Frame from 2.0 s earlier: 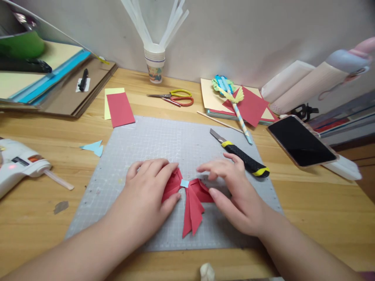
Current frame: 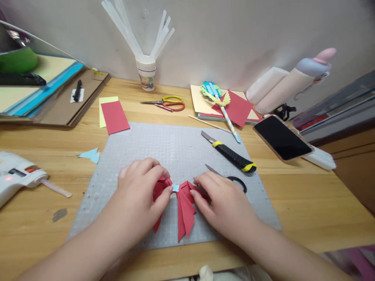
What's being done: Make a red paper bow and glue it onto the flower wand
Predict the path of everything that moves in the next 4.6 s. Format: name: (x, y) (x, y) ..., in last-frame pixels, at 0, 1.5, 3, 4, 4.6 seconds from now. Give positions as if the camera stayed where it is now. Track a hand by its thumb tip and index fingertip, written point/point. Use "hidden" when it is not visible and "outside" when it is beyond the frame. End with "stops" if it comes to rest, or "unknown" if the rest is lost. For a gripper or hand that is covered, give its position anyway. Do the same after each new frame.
red paper bow: (175, 190) (177, 194) (173, 208) (197, 193) (187, 157)
left hand: (170, 185)/(169, 184) (179, 200)/(182, 176) (173, 189)/(173, 202) unknown
right hand: (196, 191)/(196, 192) (197, 169)/(199, 158) (189, 191)/(189, 181) (215, 173)/(214, 167) (207, 168)/(213, 165)

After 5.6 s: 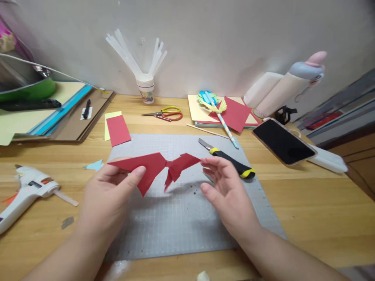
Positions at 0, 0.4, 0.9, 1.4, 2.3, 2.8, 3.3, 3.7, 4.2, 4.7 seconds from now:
red paper bow: (169, 164) (177, 172) (177, 184) (172, 189) (172, 191) (171, 190) (171, 189) (170, 192) (169, 194) (182, 175)
left hand: (144, 167)/(139, 161) (154, 169)/(152, 161) (137, 189)/(126, 168) (158, 191)/(167, 189) (161, 192)/(168, 192) (161, 191)/(165, 192) (159, 194)/(165, 187) (159, 196)/(167, 189) (158, 194)/(168, 187) (122, 182)/(91, 161)
right hand: (200, 183)/(206, 162) (194, 180)/(199, 161) (208, 185)/(201, 187) (197, 194)/(191, 194) (199, 195)/(190, 195) (199, 193)/(190, 193) (202, 192)/(193, 194) (203, 193)/(192, 196) (202, 194)/(192, 201) (200, 182)/(199, 181)

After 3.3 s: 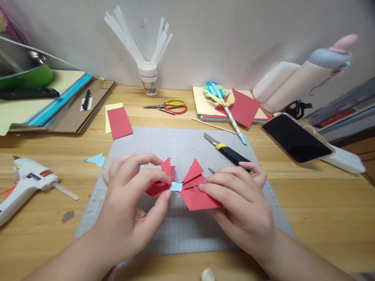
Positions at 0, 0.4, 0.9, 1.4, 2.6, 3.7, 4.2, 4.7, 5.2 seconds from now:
red paper bow: (176, 187) (175, 189) (174, 192) (188, 171) (201, 255) (199, 256) (197, 260) (194, 253) (175, 198)
left hand: (162, 191)/(169, 185) (163, 194)/(171, 186) (162, 192)/(173, 184) (122, 178)/(85, 153) (179, 243)/(198, 248) outside/(198, 275) unknown
right hand: (210, 191)/(201, 192) (211, 192)/(199, 195) (210, 193)/(199, 200) (207, 179)/(207, 179) (191, 220)/(188, 221) (197, 226)/(194, 240) (194, 230)/(191, 241) (193, 230)/(190, 241) (192, 219)/(210, 235)

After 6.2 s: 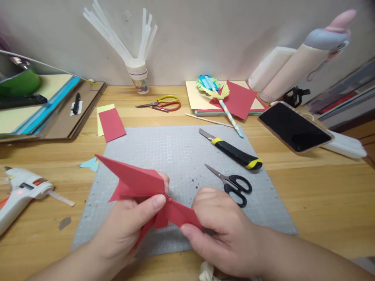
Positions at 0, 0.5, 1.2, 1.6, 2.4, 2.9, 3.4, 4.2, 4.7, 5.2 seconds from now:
red paper bow: (166, 199) (168, 201) (181, 172) (170, 180) (159, 202) (158, 202) (159, 205) (158, 202) (157, 209) (165, 190)
left hand: (167, 193)/(165, 193) (169, 195)/(165, 195) (120, 161)/(146, 152) (152, 184)/(154, 177) (147, 210)/(143, 193) (138, 212)/(141, 212) (122, 214)/(119, 224) (143, 211)/(147, 216) (105, 233)/(109, 248) (21, 227)/(34, 229)
right hand: (185, 227)/(208, 243) (185, 228)/(208, 245) (204, 184)/(205, 199) (193, 172)/(191, 170) (174, 234)/(155, 217) (173, 229)/(158, 215) (177, 225)/(159, 216) (177, 230)/(158, 226) (174, 232)/(157, 221) (171, 223)/(163, 201)

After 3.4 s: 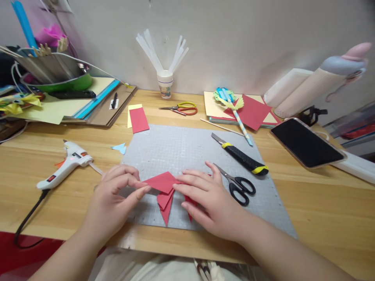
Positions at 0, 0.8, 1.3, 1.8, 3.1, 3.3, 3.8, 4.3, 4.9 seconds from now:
red paper bow: (173, 182) (172, 181) (172, 185) (178, 174) (187, 172) stops
left hand: (145, 184)/(142, 191) (159, 186)/(161, 192) (135, 190)/(137, 200) (99, 165)/(104, 169) (185, 232)/(186, 205) (188, 263)/(184, 190) (197, 252)/(186, 174) (160, 201)/(190, 171) (155, 178)/(204, 185)
right hand: (186, 200)/(173, 190) (185, 205)/(170, 200) (182, 206)/(169, 196) (180, 200)/(175, 184) (210, 211)/(194, 218) (205, 231)/(195, 222) (205, 256)/(210, 258) (213, 194)/(214, 207) (219, 175)/(220, 185)

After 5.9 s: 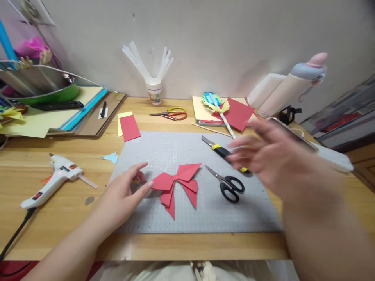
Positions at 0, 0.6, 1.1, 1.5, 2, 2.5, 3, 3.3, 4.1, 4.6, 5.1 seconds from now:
red paper bow: (175, 177) (177, 178) (179, 179) (179, 178) (177, 192) (173, 195) (184, 204) (183, 204) (186, 189) (176, 176) (174, 176)
left hand: (152, 182)/(148, 165) (146, 187)/(156, 171) (169, 182)/(177, 177) (162, 175)/(175, 177) (169, 192)/(175, 196) (164, 196)/(169, 203) (176, 201)/(183, 211) (176, 202)/(182, 210) (178, 186)/(176, 192) (176, 173)/(174, 182) (177, 170)/(176, 186)

